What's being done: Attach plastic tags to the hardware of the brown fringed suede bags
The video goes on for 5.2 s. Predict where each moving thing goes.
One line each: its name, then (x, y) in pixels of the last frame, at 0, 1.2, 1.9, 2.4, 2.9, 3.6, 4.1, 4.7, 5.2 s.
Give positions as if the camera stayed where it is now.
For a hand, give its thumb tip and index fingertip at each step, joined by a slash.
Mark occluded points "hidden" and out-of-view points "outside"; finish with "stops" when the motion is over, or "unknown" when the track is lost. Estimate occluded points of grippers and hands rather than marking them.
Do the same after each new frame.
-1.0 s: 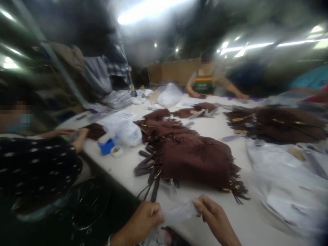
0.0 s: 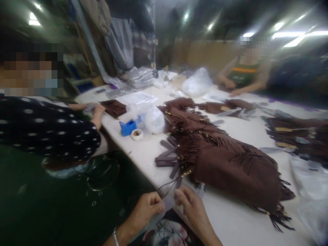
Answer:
brown fringed suede bag: (236, 172) (233, 176) (234, 178) (235, 173) (234, 175) (233, 182) (230, 184) (226, 186) (229, 186)
small clear plastic sleeve: (165, 205) (143, 205) (152, 207) (161, 202) (161, 198) (178, 194) (181, 199) (181, 207) (180, 211)
left hand: (166, 207)/(161, 209) (141, 205)/(144, 209) (150, 203)/(154, 204) (162, 202)/(164, 204) (162, 197)/(161, 203) (183, 187)/(179, 192) (186, 195)/(181, 201) (185, 204)/(183, 207) (180, 205)/(180, 209)
right hand: (178, 191)/(178, 199) (167, 184)/(171, 181) (168, 187)/(171, 182) (167, 192)/(171, 188) (186, 180)/(183, 182) (189, 190)/(184, 189) unknown

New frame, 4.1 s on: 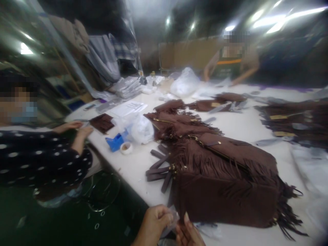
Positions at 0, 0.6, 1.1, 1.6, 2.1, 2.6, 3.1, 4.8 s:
brown fringed suede bag: (225, 191) (223, 195) (226, 197) (226, 199) (225, 198) (223, 198) (226, 200) hidden
small clear plastic sleeve: (171, 220) (174, 228) (172, 235) (172, 236) (173, 237) outside outside hidden
left hand: (176, 215)/(173, 221) (177, 224)/(175, 229) (169, 228)/(172, 231) (170, 236)/(168, 239) (169, 239)/outside (172, 245)/(168, 244) (174, 245)/outside unknown

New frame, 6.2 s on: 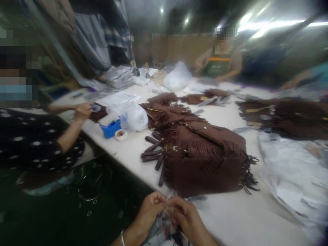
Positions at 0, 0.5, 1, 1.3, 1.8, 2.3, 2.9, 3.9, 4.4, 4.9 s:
small clear plastic sleeve: (167, 208) (163, 208) (165, 204) (166, 204) (165, 204) (167, 202) (165, 206) (163, 210) (159, 214) (160, 215)
left hand: (168, 204)/(165, 203) (164, 206)/(164, 203) (163, 205)/(165, 202) (164, 208)/(165, 201) (162, 203)/(163, 201) (162, 202)/(166, 205) (159, 204)/(162, 206) (163, 203)/(161, 207) (165, 210)/(163, 217) (169, 212)/(171, 218)
right hand: (171, 208)/(167, 211) (168, 204)/(165, 208) (170, 205)/(166, 200) (170, 206)/(167, 199) (168, 203)/(169, 211) (167, 201)/(168, 214) (167, 200)/(168, 211) (168, 202)/(167, 212) (167, 202)/(167, 210) (168, 202)/(163, 206)

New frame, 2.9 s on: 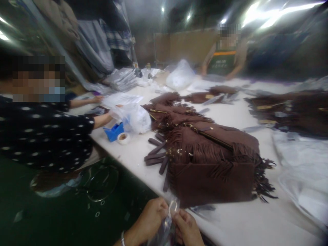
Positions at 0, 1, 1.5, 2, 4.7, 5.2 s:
brown fringed suede bag: (214, 173) (213, 174) (212, 174) (211, 174) (218, 153) (207, 149)
small clear plastic sleeve: (170, 215) (169, 219) (165, 224) (165, 224) hidden hidden
left hand: (165, 213)/(167, 215) (168, 212)/(167, 216) (171, 219)/(169, 227) (175, 222)/(177, 229) unknown
right hand: (172, 209)/(175, 220) (174, 211)/(173, 222) (172, 211)/(173, 219) (173, 211)/(169, 215) (292, 184)/(280, 179) (221, 150)/(221, 141)

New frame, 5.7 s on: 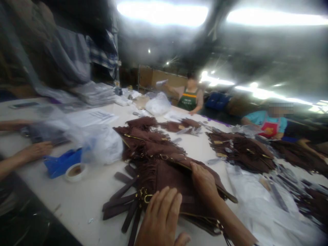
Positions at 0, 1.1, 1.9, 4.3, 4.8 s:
right hand: (195, 172)/(191, 165) (193, 191)/(192, 184) (192, 211)/(184, 199) outside outside

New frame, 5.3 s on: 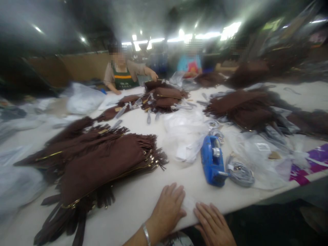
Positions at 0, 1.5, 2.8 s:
small clear plastic sleeve: (190, 204) outside outside
left hand: (188, 215)/(188, 194) outside outside
right hand: (198, 225)/(193, 210) outside/(98, 245) (43, 234)/(56, 231)

